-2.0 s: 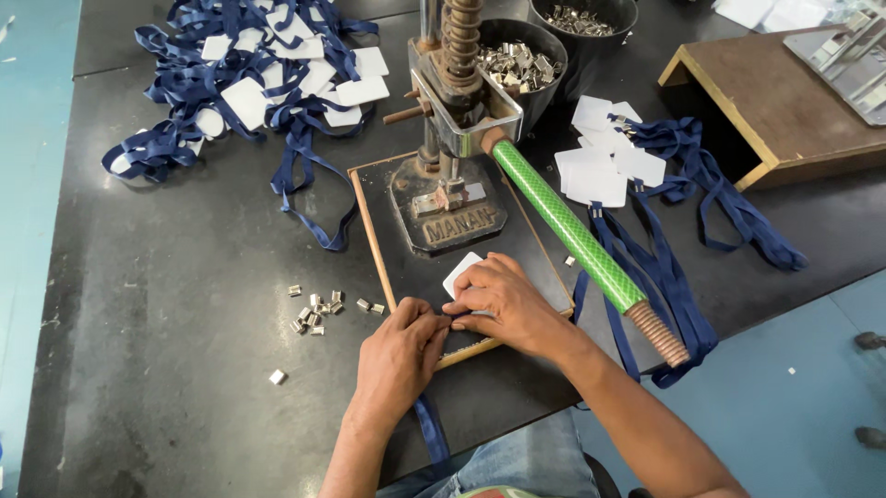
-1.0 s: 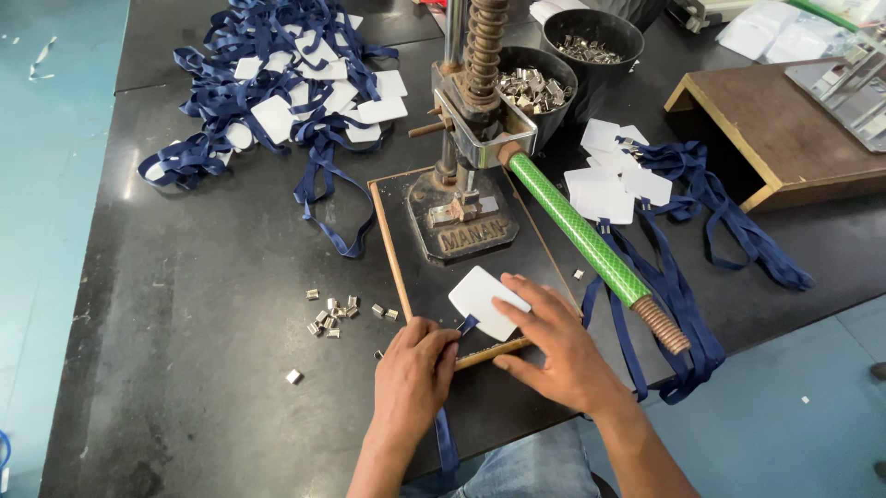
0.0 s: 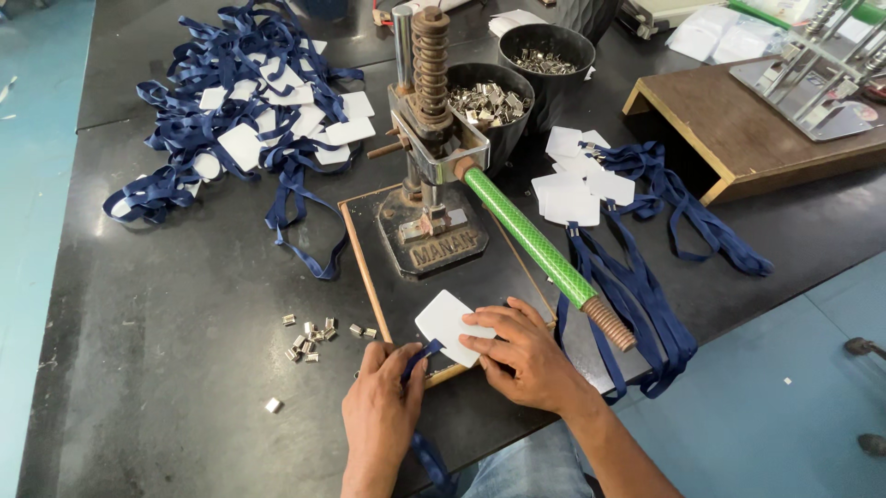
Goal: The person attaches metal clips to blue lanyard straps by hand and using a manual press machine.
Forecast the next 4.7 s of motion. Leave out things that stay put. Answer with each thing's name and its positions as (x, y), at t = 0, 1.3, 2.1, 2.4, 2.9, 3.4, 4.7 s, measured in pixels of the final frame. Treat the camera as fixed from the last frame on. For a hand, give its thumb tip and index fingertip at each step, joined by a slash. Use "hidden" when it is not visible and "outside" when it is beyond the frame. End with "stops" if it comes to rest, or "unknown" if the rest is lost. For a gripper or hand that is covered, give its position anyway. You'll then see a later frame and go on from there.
white card holder with blue lanyard: (453, 328) (444, 301) (455, 313) stops
right hand: (485, 361)/(462, 342) (426, 349)/(422, 326) (448, 347)/(498, 254) (449, 348)/(494, 256) (450, 352)/(492, 260) (450, 353)/(487, 263) (445, 351)/(471, 265)

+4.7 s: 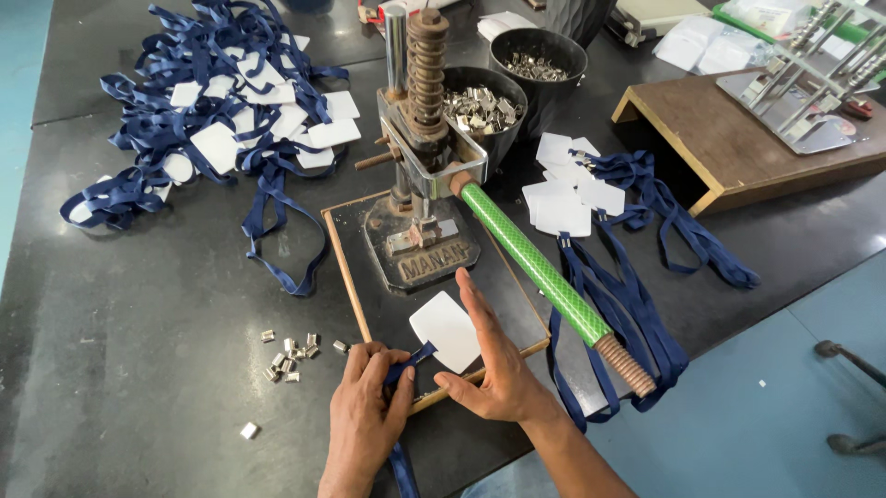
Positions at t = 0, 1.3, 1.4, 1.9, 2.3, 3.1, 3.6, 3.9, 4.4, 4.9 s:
white card holder with blue lanyard: (446, 332) (436, 320) (435, 318) (432, 317) (429, 317) (464, 355) (459, 355) (449, 334) (453, 333) (444, 318)
left hand: (410, 372)/(402, 357) (408, 373)/(402, 359) (408, 375)/(400, 361) (409, 376)/(400, 364) (409, 376)/(400, 367) (425, 429)/(391, 389) (429, 427)/(397, 391) (423, 394)/(410, 372) (409, 366)/(401, 363) (403, 344)/(396, 328)
right hand: (437, 379)/(466, 288) (425, 380)/(418, 351) (421, 375)/(419, 353) (416, 375)/(407, 347) (416, 378)/(412, 361) (504, 387)/(495, 362) (486, 390)/(492, 348) (450, 388)/(438, 365) (487, 287)/(518, 230) (451, 364)/(443, 271)

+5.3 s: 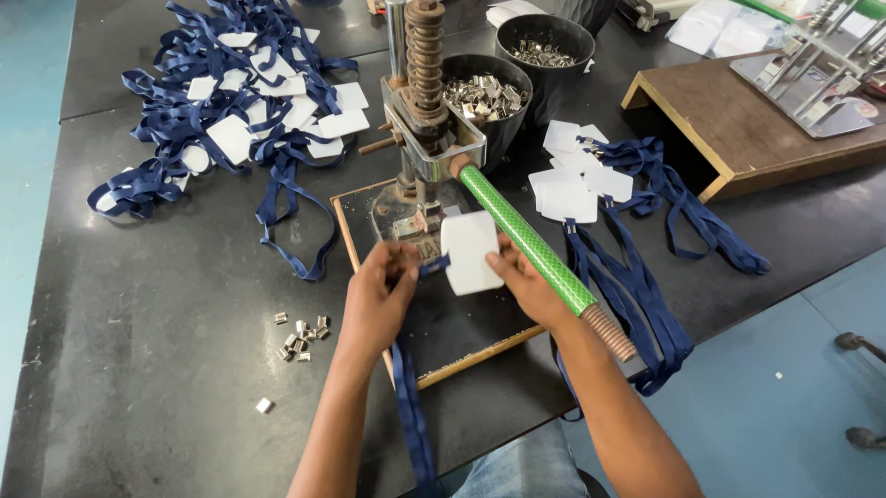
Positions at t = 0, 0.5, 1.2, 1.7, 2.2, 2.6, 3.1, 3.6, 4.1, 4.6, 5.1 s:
white card holder with blue lanyard: (471, 253) (465, 212) (457, 218) (460, 227) (464, 230) (464, 216) (463, 221) (456, 217) (460, 210) (466, 263) (672, 254)
green press lever: (533, 248) (533, 248) (533, 248) (533, 248) (533, 248) (533, 248) (488, 275) (504, 257) (516, 255) (528, 240) (528, 240)
left hand: (415, 270)/(413, 254) (415, 219)/(405, 208) (414, 215)/(410, 211) (414, 214)/(409, 219) (419, 221)/(412, 225) (421, 217)/(411, 222) (399, 199)/(392, 193) (397, 206)/(394, 212) (410, 204)/(404, 212) (443, 264)/(445, 275) (563, 458)/(564, 421)
right hand: (487, 256)/(486, 241) (478, 203)/(479, 205) (442, 210)/(444, 198) (437, 220)/(439, 207) (438, 222)/(438, 207) (657, 235)/(610, 189) (503, 366)/(513, 377) (569, 384)/(535, 363) (536, 375)/(545, 340) (523, 331)/(518, 275) (688, 286)/(722, 245)

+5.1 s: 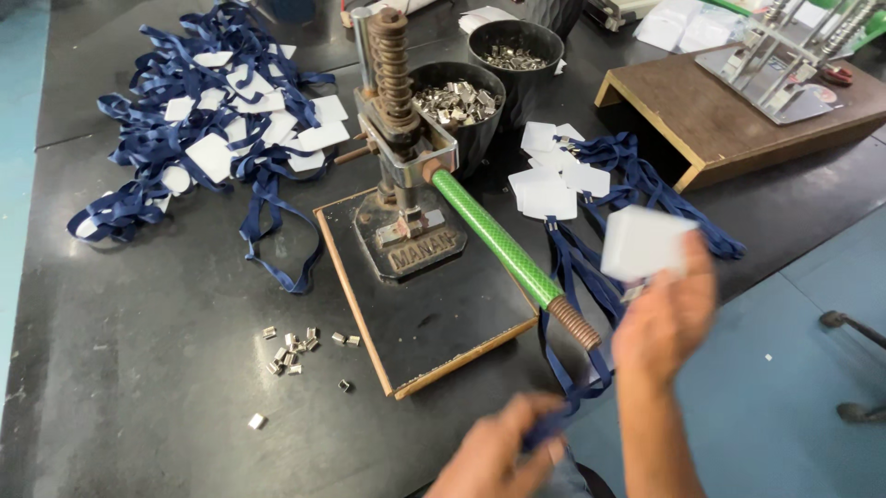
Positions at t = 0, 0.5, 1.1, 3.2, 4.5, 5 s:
white card holder with blue lanyard: (645, 246) (554, 183) (537, 190) stops
white card holder with blue lanyard: (323, 136) (323, 136) (323, 136) outside (462, 364) (593, 260)
left hand: (551, 452)/(550, 416) (478, 458)/(487, 429) (456, 444)/(460, 426) outside (459, 404)/(472, 396) (405, 486)/(412, 481)
right hand: (662, 276)/(692, 234) (559, 183)/(567, 154) (616, 213)/(606, 235) (496, 367)/(491, 370) (481, 358)/(478, 335) (608, 263)/(610, 254)

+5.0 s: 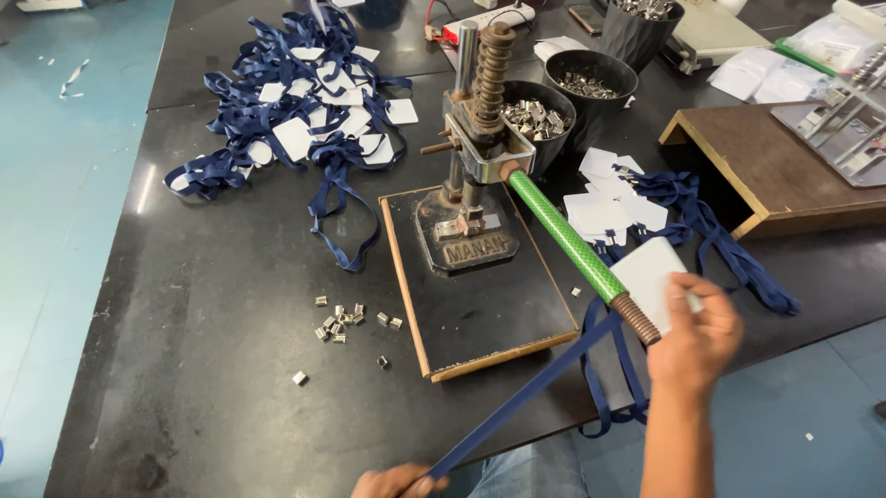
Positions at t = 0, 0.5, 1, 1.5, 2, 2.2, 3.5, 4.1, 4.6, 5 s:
white card holder with blue lanyard: (653, 284) (634, 285) (486, 412) (478, 387) (474, 391) (482, 413) (481, 437) (486, 436) (506, 448) (504, 450)
left hand: (430, 474)/(436, 473) outside/(383, 487) (481, 435)/(481, 402) (468, 405)/(470, 387) (460, 410)/(462, 387) (468, 424)/(471, 401) (454, 436)/(464, 430) (474, 450)/(471, 436) (471, 455)/(479, 452) (487, 455)/(485, 458)
right hand: (668, 290)/(671, 281) (648, 290)/(652, 282) (494, 408)/(482, 372) (484, 387)/(483, 367) (552, 388)/(561, 342) (500, 362)/(497, 326) (482, 355)/(484, 315) (482, 362)/(482, 325) (595, 360)/(583, 297) (608, 371)/(580, 295)

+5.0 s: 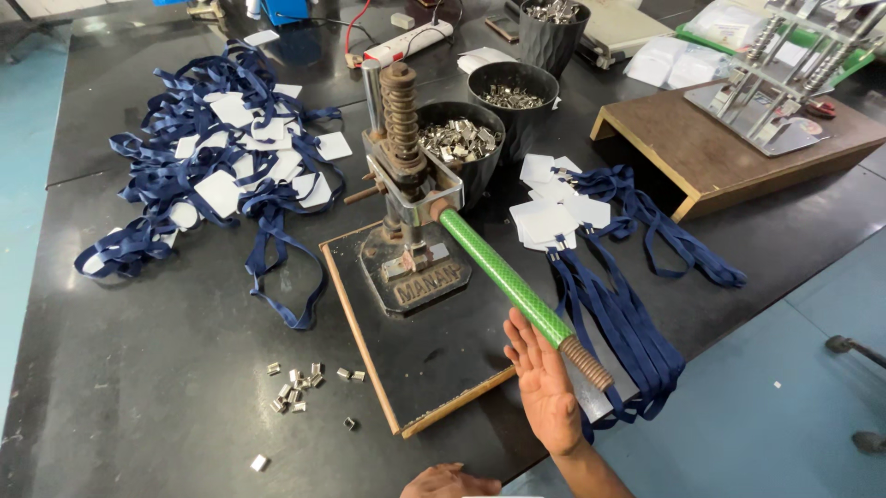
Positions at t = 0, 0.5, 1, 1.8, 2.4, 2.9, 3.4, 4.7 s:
white card holder with blue lanyard: (485, 495) (466, 475) (441, 437) (420, 435) (372, 432) (437, 449) (347, 409) (405, 396)
left hand: (473, 494)/(472, 497) (462, 484)/(460, 473) (433, 450)/(434, 430) (407, 454)/(407, 423) (365, 452)/(363, 430) (422, 464)/(421, 426) (332, 436)/(343, 412) (389, 413)/(401, 393)
right hand: (571, 396)/(533, 315) (541, 388)/(529, 332) (464, 462)/(442, 449) (460, 467)/(453, 463) (452, 481)/(461, 481) (473, 477)/(460, 463) (511, 449)/(506, 447) outside/(450, 495)

